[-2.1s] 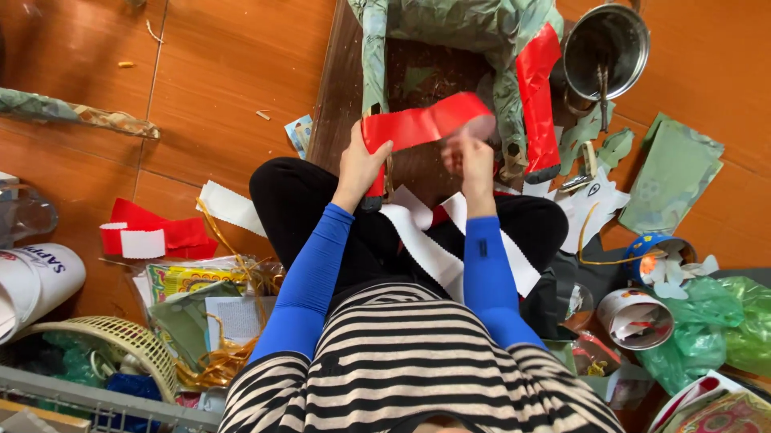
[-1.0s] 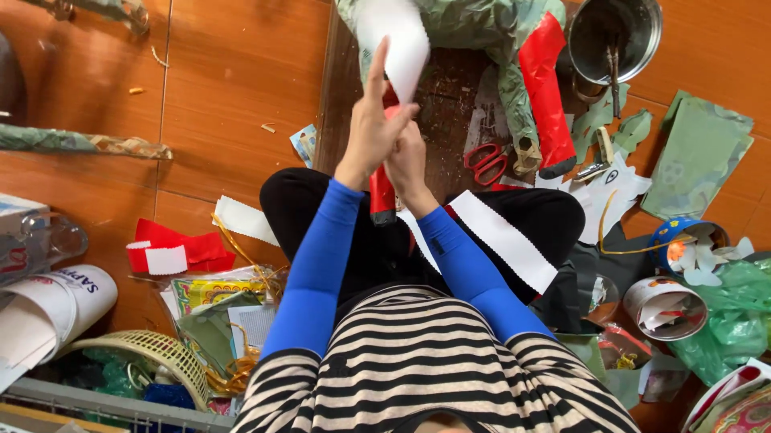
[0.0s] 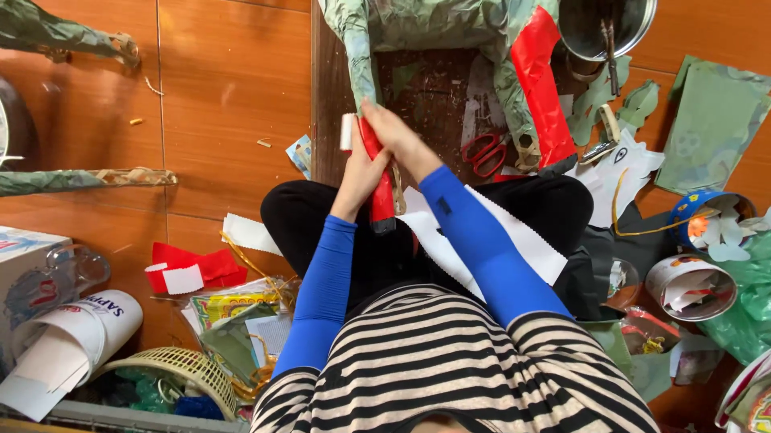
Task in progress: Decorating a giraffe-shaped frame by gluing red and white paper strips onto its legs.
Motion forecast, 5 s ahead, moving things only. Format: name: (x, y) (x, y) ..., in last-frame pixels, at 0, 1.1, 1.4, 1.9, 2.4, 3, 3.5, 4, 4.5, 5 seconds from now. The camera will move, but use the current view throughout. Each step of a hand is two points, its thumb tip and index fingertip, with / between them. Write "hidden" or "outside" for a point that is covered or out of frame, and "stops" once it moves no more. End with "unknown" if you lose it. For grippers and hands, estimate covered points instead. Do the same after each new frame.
giraffe-shaped frame with green paper: (434, 19) (431, 11) (431, 9) (432, 9) (443, 9) (433, 7) (420, 7) (411, 22) (420, 21) (408, 16)
red and white paper strip: (359, 132) (372, 97) (376, 105) (344, 110) (355, 94) (345, 89) (338, 93) (330, 108) (337, 101) (331, 94)
thin glue brush: (611, 58) (611, 58) (611, 58) (611, 58) (611, 58) (605, 28) (554, 55) (538, 52) (362, 119) (356, 110)
left hand: (392, 144)/(356, 113) (380, 105)/(355, 97) (381, 116)/(354, 101) (381, 139)/(343, 93) (347, 100)/(313, 65) (349, 99)/(337, 74) (349, 94)/(333, 71) (328, 100)/(323, 76) (319, 95)/(321, 74) (314, 96)/(316, 75)
right hand: (358, 103)/(354, 108) (386, 112)/(380, 111) (388, 108)/(383, 115) (340, 97)/(347, 99) (368, 73)/(371, 67) (605, 58)/(612, 46) (548, 98)/(554, 73) (546, 102)/(537, 88) (402, 143)/(386, 128) (396, 130)/(381, 117)

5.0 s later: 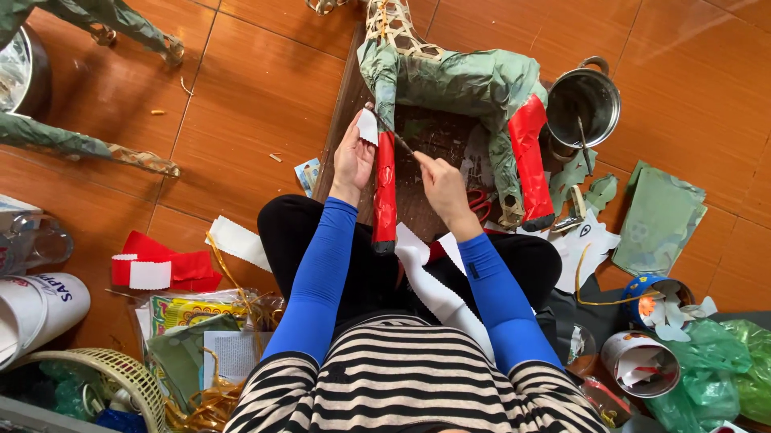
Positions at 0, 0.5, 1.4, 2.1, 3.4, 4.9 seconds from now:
giraffe-shaped frame with green paper: (448, 82) (447, 81) (456, 89) (455, 88) (463, 83) (379, 60)
red and white paper strip: (370, 127) (370, 126) (389, 132) (388, 131) (394, 128) (433, 143)
thin glue brush: (398, 138) (402, 162) (597, 147) stops
left hand: (356, 125)/(361, 110) (354, 124)/(360, 108) (346, 115)/(368, 99) (397, 158)/(373, 135) (392, 150)/(371, 136) (401, 158)/(404, 154)
right hand: (424, 164)/(413, 151) (425, 194)/(416, 178) (372, 131)/(392, 128) (394, 128)/(395, 136) (413, 99)/(389, 125) (563, 324)/(574, 306)

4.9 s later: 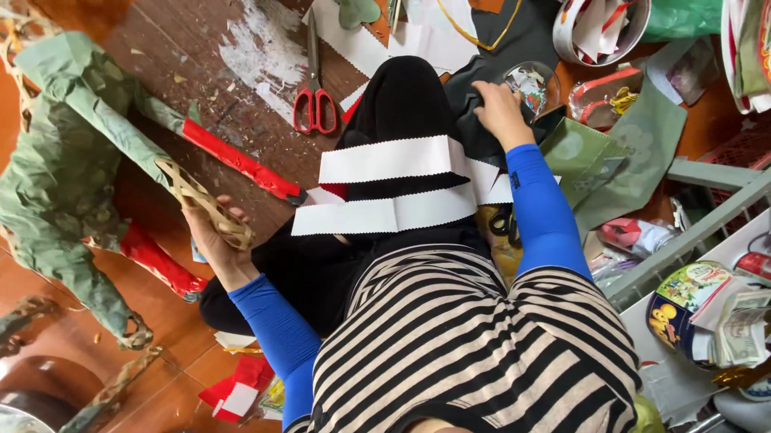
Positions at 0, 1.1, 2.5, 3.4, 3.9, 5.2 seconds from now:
giraffe-shaped frame with green paper: (60, 162) (71, 196) (33, 284) outside stops
black paper piece: (479, 114) (352, 133) (294, 175) (289, 210) (300, 223) (264, 239)
red-handled scissors: (314, 90) (314, 90) (314, 90) (315, 100) (314, 104) (256, 207)
left hand: (185, 209)/(194, 190) (338, 172)/(313, 156) (302, 218)/(292, 203) (254, 237)/(269, 228) (272, 236)/(278, 233) (232, 209)/(241, 225)
right hand: (481, 111)/(473, 86) (371, 134)/(359, 114) (313, 215)/(298, 210) (304, 134)/(305, 126) (306, 115)/(310, 102) (273, 200)/(260, 196)

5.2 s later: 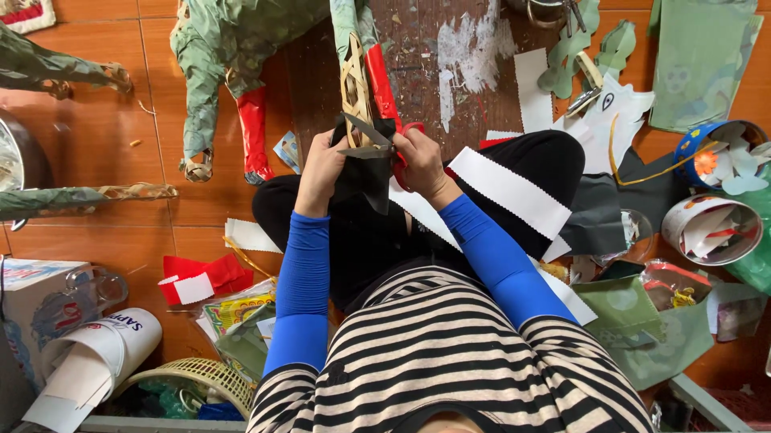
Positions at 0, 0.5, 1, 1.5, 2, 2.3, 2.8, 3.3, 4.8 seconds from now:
giraffe-shaped frame with green paper: (259, 24) (259, 24) (259, 24) (259, 24) (214, 43) (213, 40) (216, 47) (214, 51) (241, 64)
black paper piece: (364, 171) (379, 183) (380, 175) (381, 159) (367, 147) (366, 144) (382, 151) (400, 151) (368, 160)
red-handled scissors: (388, 142) (438, 100) (483, 74) stops
left hand: (362, 128)/(358, 146) (357, 148)/(366, 156) (348, 160)/(352, 159) (341, 161)/(362, 159) (371, 173)/(357, 149) (379, 150)/(362, 143) (379, 126)/(365, 104) (386, 130)/(372, 102) (372, 123)/(377, 110)
right hand: (392, 148)/(387, 136) (425, 104)/(440, 89) (418, 122)/(404, 135) (428, 157)/(430, 105) (386, 140)/(390, 141) (382, 134)/(385, 131) (377, 129)/(380, 129) (446, 139)/(433, 123) (399, 137)/(397, 141)

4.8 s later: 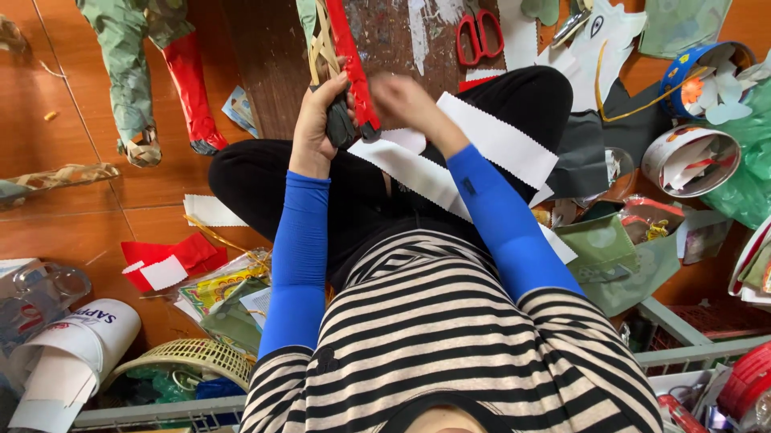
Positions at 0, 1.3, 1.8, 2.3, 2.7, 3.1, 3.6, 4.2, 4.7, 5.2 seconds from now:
giraffe-shaped frame with green paper: (151, 22) outside outside (134, 10) (134, 10) (134, 10) (134, 10) outside outside outside
black paper piece: (341, 123) (346, 128) (321, 127) (312, 136) (303, 145) stops
red and white paper strip: (424, 178) outside outside (373, 67) (373, 61) (387, 76) (409, 69) (415, 42) (405, 29) (275, 81)
left hand: (340, 79)/(345, 60) (356, 109)/(350, 90) (341, 70)/(346, 66) (253, 99)/(298, 92) (319, 98)/(322, 98) (320, 104)/(324, 103) (332, 105)/(304, 79) (367, 98)/(338, 76) (377, 114)/(337, 91) (237, 80)/(173, 69)
right hand: (374, 92)/(371, 96) outside (440, 7)/outside (334, 121)/(302, 103) (373, 112)/(373, 133) (376, 92)/(387, 100) (379, 88)/(384, 78) (391, 92)/(388, 122) (329, 74)/(339, 93) (332, 69)/(328, 62)

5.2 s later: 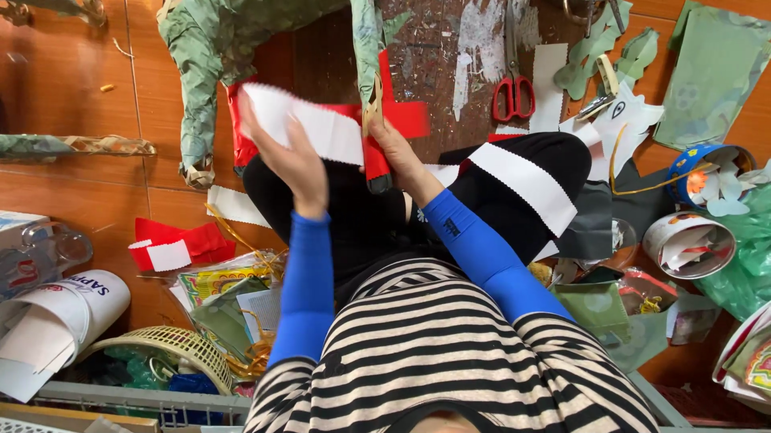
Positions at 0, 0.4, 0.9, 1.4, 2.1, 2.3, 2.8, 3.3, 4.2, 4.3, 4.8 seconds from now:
giraffe-shaped frame with green paper: (259, 19) (250, 18) (250, 18) (251, 21) (227, 14) (248, 10) (250, 16) (269, 19) (274, 17) (267, 14) (273, 7)
red and white paper strip: (331, 126) (405, 41) (407, 99) (360, 72) (299, 11) (419, 57) (402, 99) (351, 123) (405, 95) (398, 95) (350, 100)
left hand: (289, 114)/(240, 96) (447, 128)/(437, 70) (384, 140)/(352, 116) (392, 160)/(361, 124) (360, 33)/(346, 5) (409, 102)/(370, 49) (374, 136)/(345, 116) (394, 165)/(344, 114) (390, 121)/(363, 98) (387, 123)/(359, 99) (393, 129)/(329, 84)
right hand: (370, 119)/(365, 111) (378, 134)/(382, 127) (384, 129)/(393, 149) (341, 124)/(353, 118) (348, 142)/(363, 102) (374, 120)/(376, 116) (385, 130)/(381, 145) (356, 101)/(352, 103) (391, 108)/(395, 126) (398, 109)/(392, 133) (357, 70)/(356, 82)

